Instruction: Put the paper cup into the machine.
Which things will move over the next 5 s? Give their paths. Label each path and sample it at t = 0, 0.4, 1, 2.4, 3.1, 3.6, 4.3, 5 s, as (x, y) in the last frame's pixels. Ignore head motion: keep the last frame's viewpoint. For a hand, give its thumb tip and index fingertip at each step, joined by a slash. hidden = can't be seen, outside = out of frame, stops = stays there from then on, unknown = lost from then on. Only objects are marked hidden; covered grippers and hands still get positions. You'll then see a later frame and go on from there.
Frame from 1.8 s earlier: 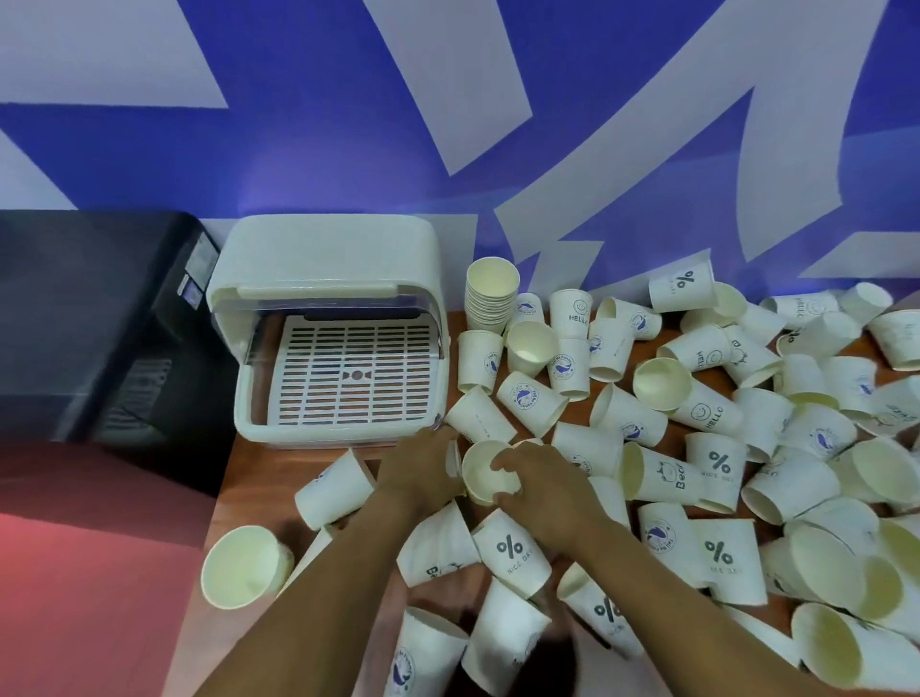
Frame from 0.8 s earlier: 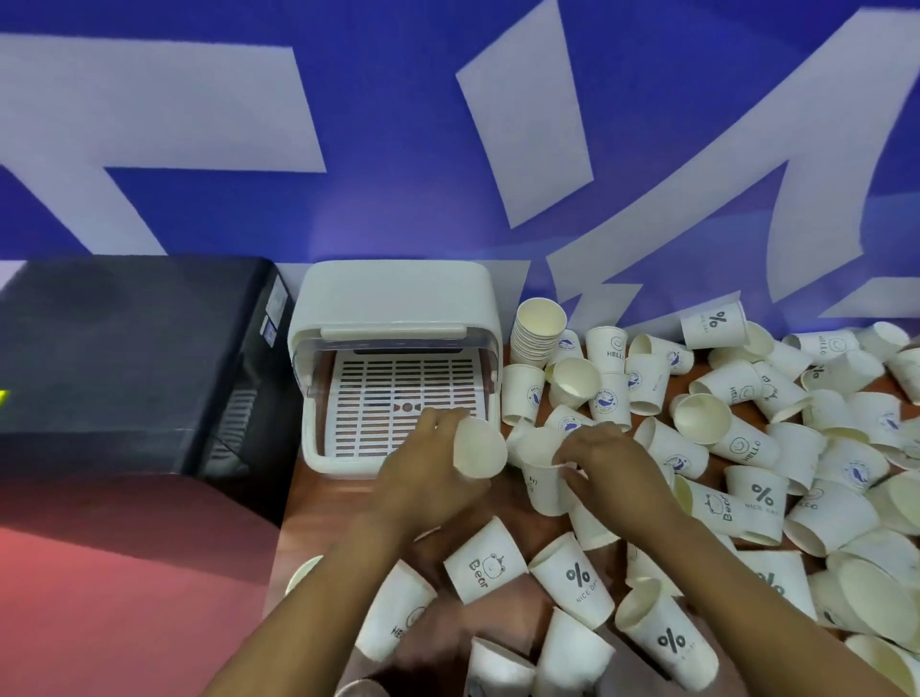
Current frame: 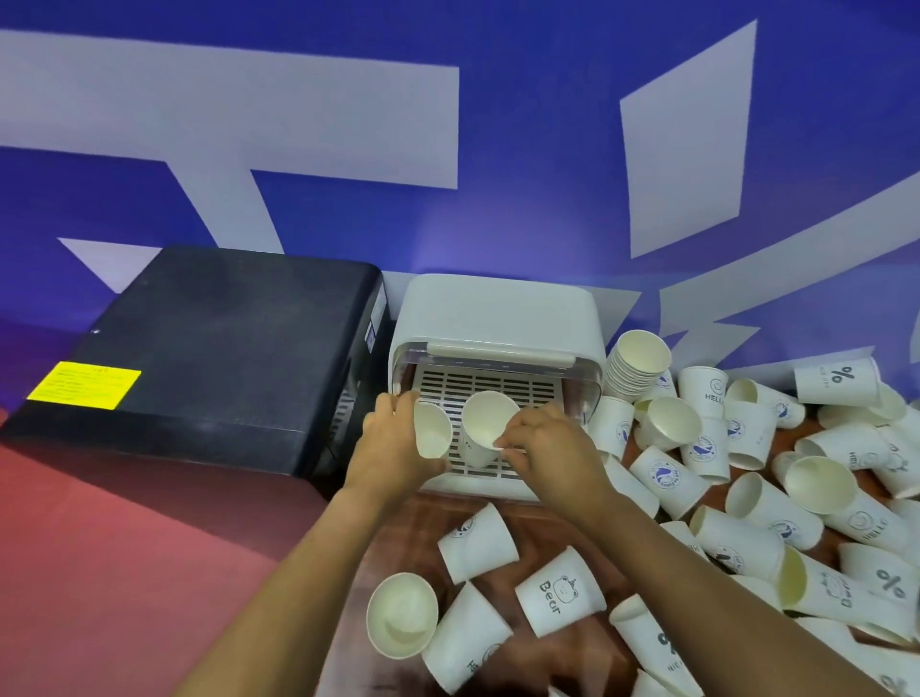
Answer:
white paper cup: (486, 427) (480, 428) (479, 445) (479, 445) (479, 445) hidden hidden hidden
paper cup with blue logo: (477, 543) (477, 543) (477, 543) (491, 526) (429, 429) (429, 429) (428, 444) (428, 444)
paper cup with bear print: (559, 592) (559, 592) (559, 592) (570, 541) (510, 434) (484, 431) (481, 452) (481, 452)
left hand: (449, 461)/(420, 393) (457, 450)/(434, 391) (460, 474)/(452, 416) (493, 559)/(487, 467) (442, 452)/(420, 382) (434, 449)/(421, 390) (447, 477)/(436, 402) (417, 663)/(417, 559)
right hand: (505, 446)/(496, 438) (492, 446)/(484, 443) (511, 463)/(499, 441) (580, 577)/(592, 511) (493, 458)/(507, 389) (465, 451)/(481, 393) (472, 474)/(486, 419) (514, 664)/(463, 586)

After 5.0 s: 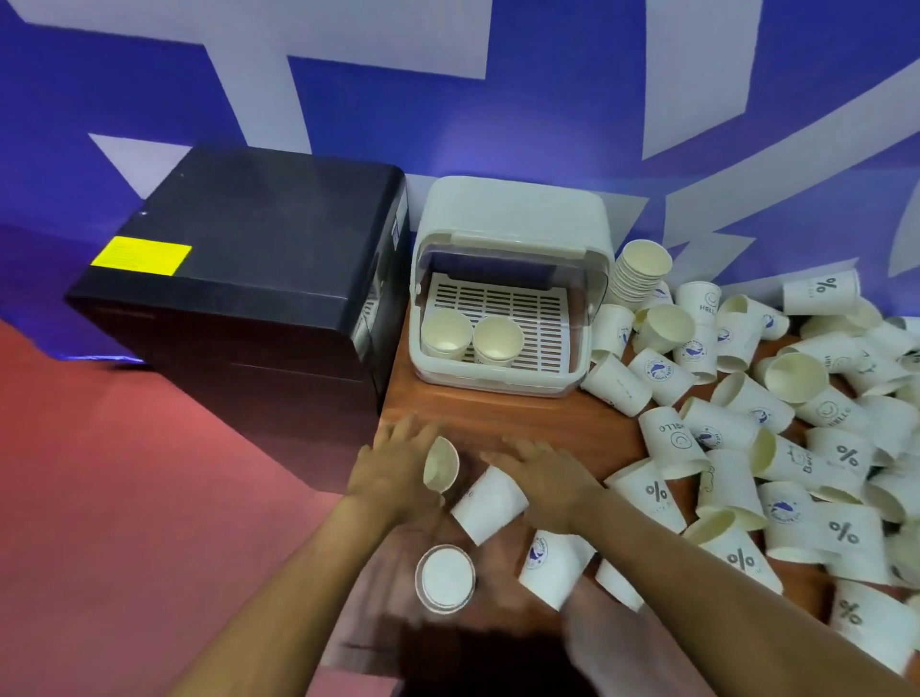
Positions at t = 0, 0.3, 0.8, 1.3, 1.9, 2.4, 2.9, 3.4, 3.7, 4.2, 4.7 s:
white paper cup: (438, 466) (434, 472) (439, 434) (455, 344) (458, 299) (457, 324) (448, 331) stops
paper cup with HELLO print: (489, 504) (488, 515) (509, 471) (526, 393) (514, 313) (496, 331) stops
white paper cup: (446, 578) (446, 578) (446, 578) (446, 578) (446, 578) (446, 578) (446, 578) (446, 578) (446, 578) (461, 578) (465, 551)
paper cup with blue logo: (555, 566) (555, 566) (555, 566) (555, 566) (555, 566) (555, 566) (555, 566) (555, 566) (555, 566) (549, 561) (545, 541)
left hand: (443, 498)/(441, 421) (440, 504)/(432, 435) (453, 464)/(438, 396) (463, 372)/(445, 303) (473, 316)/(449, 257) (464, 338)/(443, 288) (461, 353)/(447, 292) (471, 418)/(462, 355) (486, 501)/(462, 445) (484, 623)/(468, 543) (479, 578)/(455, 529)
right hand: (524, 504)/(480, 447) (521, 515)/(476, 469) (514, 503)/(515, 436) (512, 411)/(535, 339) (504, 330)/(518, 267) (483, 346)/(493, 291) (503, 353)/(512, 298) (537, 464)/(533, 402) (581, 543)/(541, 488) (582, 572)/(541, 517) (573, 554)/(557, 502)

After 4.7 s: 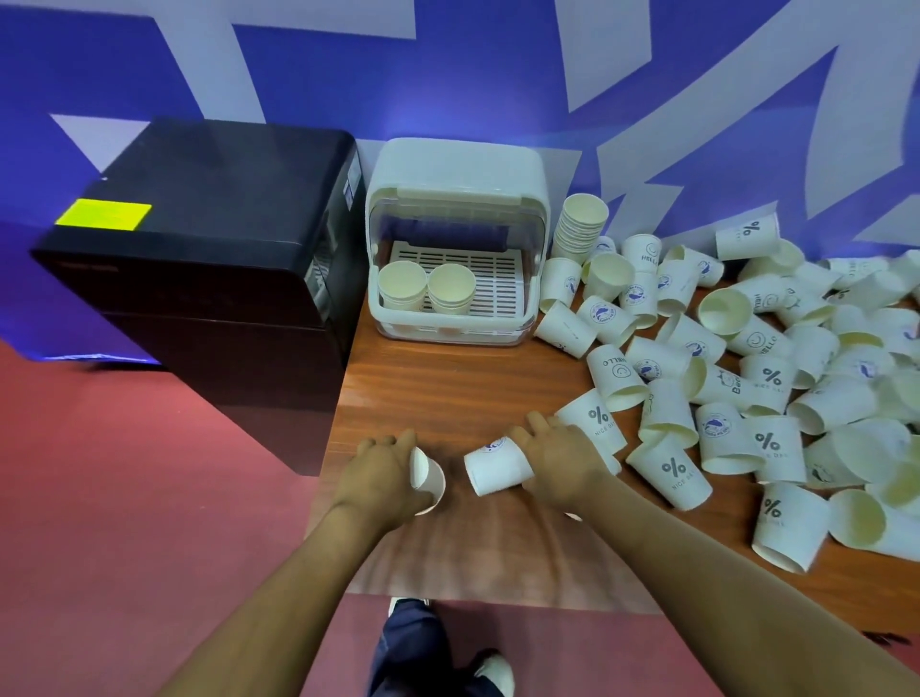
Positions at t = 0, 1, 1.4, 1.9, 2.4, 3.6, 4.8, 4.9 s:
white paper cup: (425, 479) (413, 309) (402, 268) (406, 247) (410, 270) (399, 280) stops
paper cup with blue logo: (499, 466) (497, 286) (480, 273) (460, 263) (454, 279) (451, 286) stops
paper cup with black lettering: (585, 488) (585, 488) (585, 488) (585, 488) (585, 488) (585, 488) (561, 464) (546, 437)
paper cup with percent sign: (592, 423) (592, 423) (592, 423) (592, 423) (592, 423) (592, 423) (610, 406) (612, 392)
left hand: (433, 490)/(411, 451) (416, 330)/(398, 273) (410, 290)/(389, 223) (419, 257)/(386, 209) (411, 282)/(395, 241) (503, 368)/(492, 332) (591, 450)/(562, 420) (575, 429)/(545, 403)
right hand: (521, 469)/(507, 427) (490, 302)/(519, 258) (471, 278)/(491, 225) (451, 273)/(458, 220) (438, 283)/(457, 239) (588, 381)/(593, 355) (601, 397)/(625, 383) (602, 384)/(628, 373)

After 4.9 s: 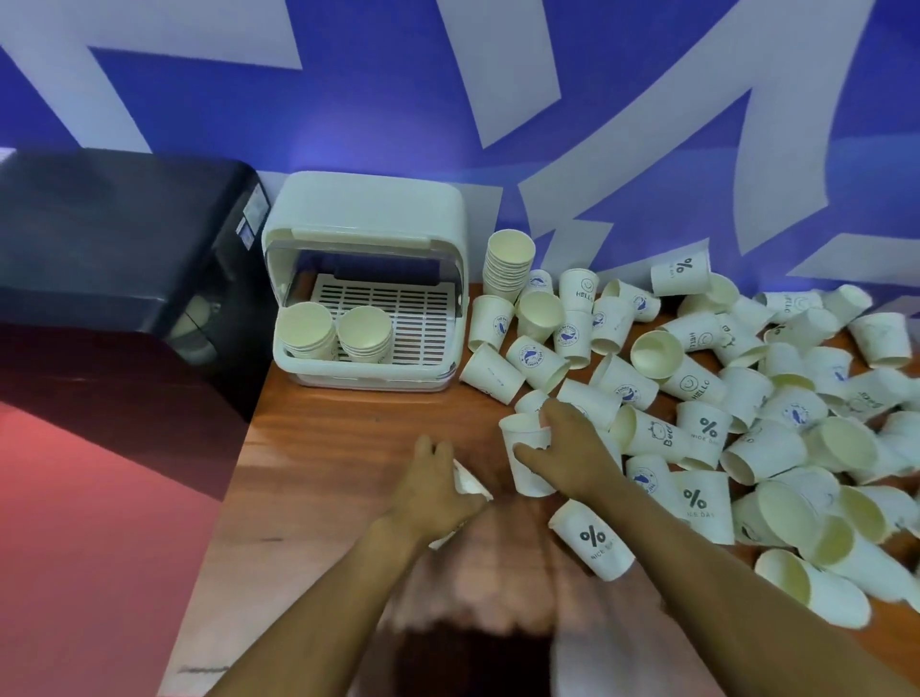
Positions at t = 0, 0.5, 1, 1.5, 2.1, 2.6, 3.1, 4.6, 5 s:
paper cup with black lettering: (461, 499) (345, 367) (279, 302) (298, 309) (311, 325) (302, 324) stops
paper cup with percent sign: (528, 453) (431, 378) (361, 317) (354, 311) (354, 329) (358, 323) stops
white printed paper cup: (493, 374) (493, 374) (493, 374) (493, 374) (493, 374) (493, 374) (493, 374) (502, 368) (418, 342)
paper cup with HELLO print: (533, 404) (533, 404) (533, 404) (533, 404) (533, 404) (533, 404) (537, 412) (571, 372) (488, 345)
left hand: (484, 498)/(455, 467) (350, 386)/(321, 316) (280, 328)/(252, 263) (304, 325)/(279, 275) (311, 345)/(287, 292) (351, 360)/(358, 302) (459, 383)/(481, 341) (495, 389)/(497, 333) (420, 351)/(415, 294)
right hand: (515, 447)/(543, 434) (418, 392)/(437, 324) (335, 343)/(371, 278) (331, 328)/(365, 271) (330, 351)/(367, 291) (402, 376)/(429, 334) (524, 416)/(546, 382) (568, 389)/(589, 351) (480, 356)/(508, 313)

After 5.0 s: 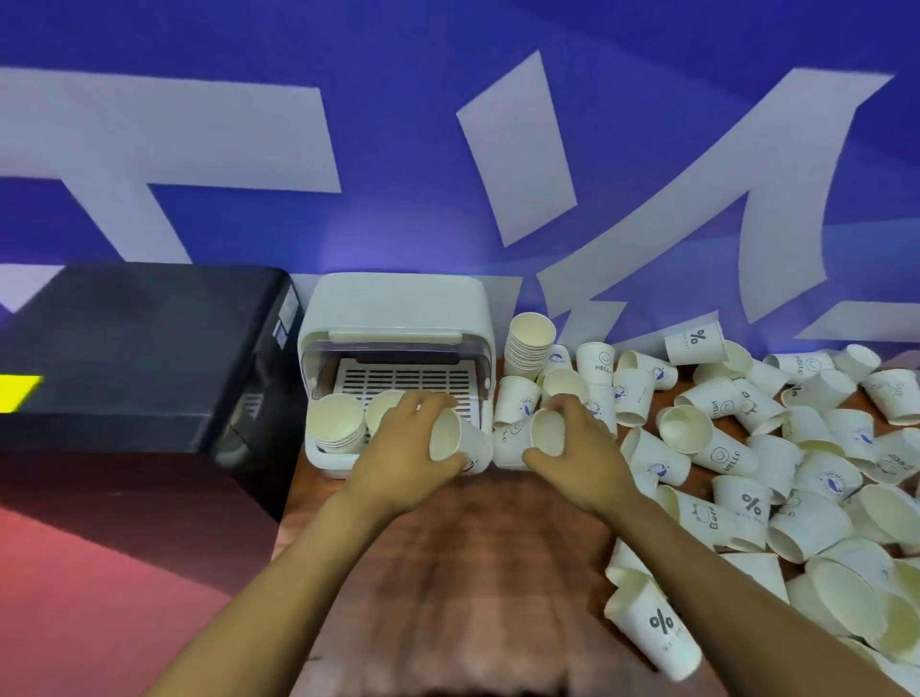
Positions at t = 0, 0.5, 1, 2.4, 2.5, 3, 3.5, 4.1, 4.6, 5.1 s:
white printed paper cup: (460, 441) (321, 403) (335, 406) (328, 420) (328, 420) (328, 420) (328, 420) (328, 420) (328, 420) hidden
paper cup with HELLO print: (528, 438) (424, 410) (391, 406) (390, 419) stops
paper cup with blue logo: (560, 440) (560, 440) (560, 440) (560, 440) (560, 440) (576, 439) (573, 456) (535, 448) (400, 420) (319, 396)
paper cup with blue logo: (631, 480) (631, 480) (631, 480) hidden hidden (616, 486) (618, 475) (594, 442) (490, 436) (396, 396)
left hand: (466, 454)/(456, 394) (332, 406)/(316, 353) (345, 410)/(333, 367) (498, 460)/(514, 419) (517, 474)/(538, 433) (562, 453)/(592, 422) (570, 464)/(579, 426) (550, 470)/(527, 410) (420, 441)/(392, 381) (333, 413)/(305, 354)
right hand: (523, 453)/(544, 405) (414, 423)/(422, 369) (374, 419)/(385, 372) (551, 457)/(553, 433) (581, 466)/(582, 439) (633, 498)/(629, 450) (635, 485)/(628, 440) (597, 461)/(607, 398) (488, 454)/(492, 388) (391, 415)/(390, 349)

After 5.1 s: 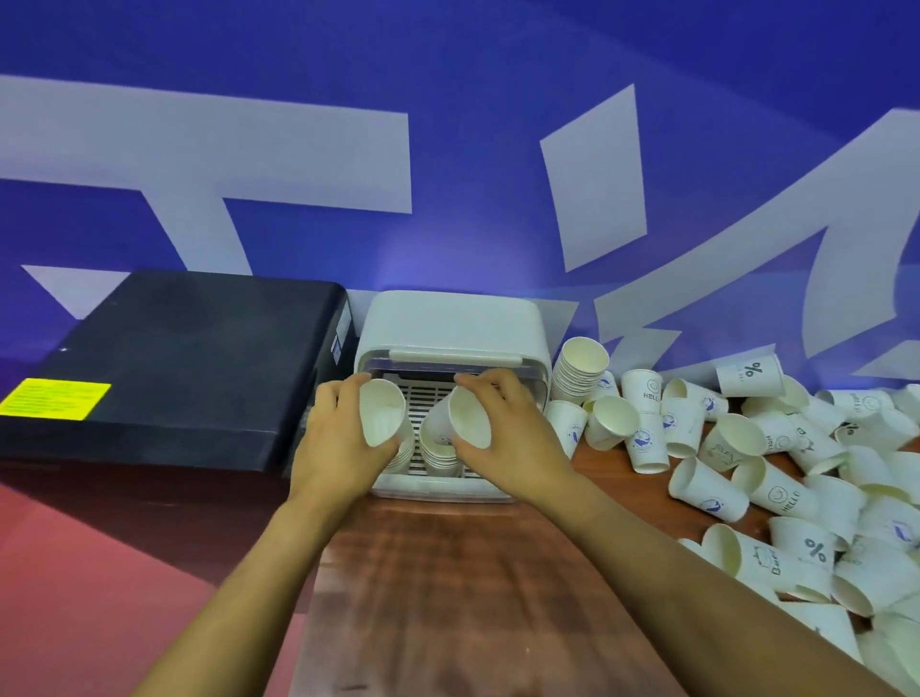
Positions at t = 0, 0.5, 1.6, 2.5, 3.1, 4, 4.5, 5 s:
paper cup with blue logo: (384, 417) (391, 428) (391, 436) (391, 436) (391, 436) hidden hidden hidden
paper cup with blue logo: (457, 420) (445, 433) (448, 436) (448, 436) (448, 436) hidden hidden hidden
paper cup with percent sign: (715, 667) (715, 667) (715, 667) outside (520, 551) (389, 422) (393, 427) (395, 429)
paper cup with black lettering: (680, 591) (680, 591) (680, 591) (671, 584) (594, 510) (454, 423) (439, 428) (442, 428)
left hand: (398, 435)/(372, 374) (409, 450)/(377, 391) outside/(639, 639) outside/(645, 659) (531, 584)/(508, 492) (400, 444)/(375, 376) (405, 446)/(385, 390) (430, 460)/(415, 401)
right hand: (457, 441)/(457, 373) (435, 458)/(448, 387) (671, 569)/(665, 528) (688, 614)/(645, 552) (586, 545)/(592, 470) (444, 446)/(469, 381) (428, 445)/(450, 395) (464, 459)/(478, 408)

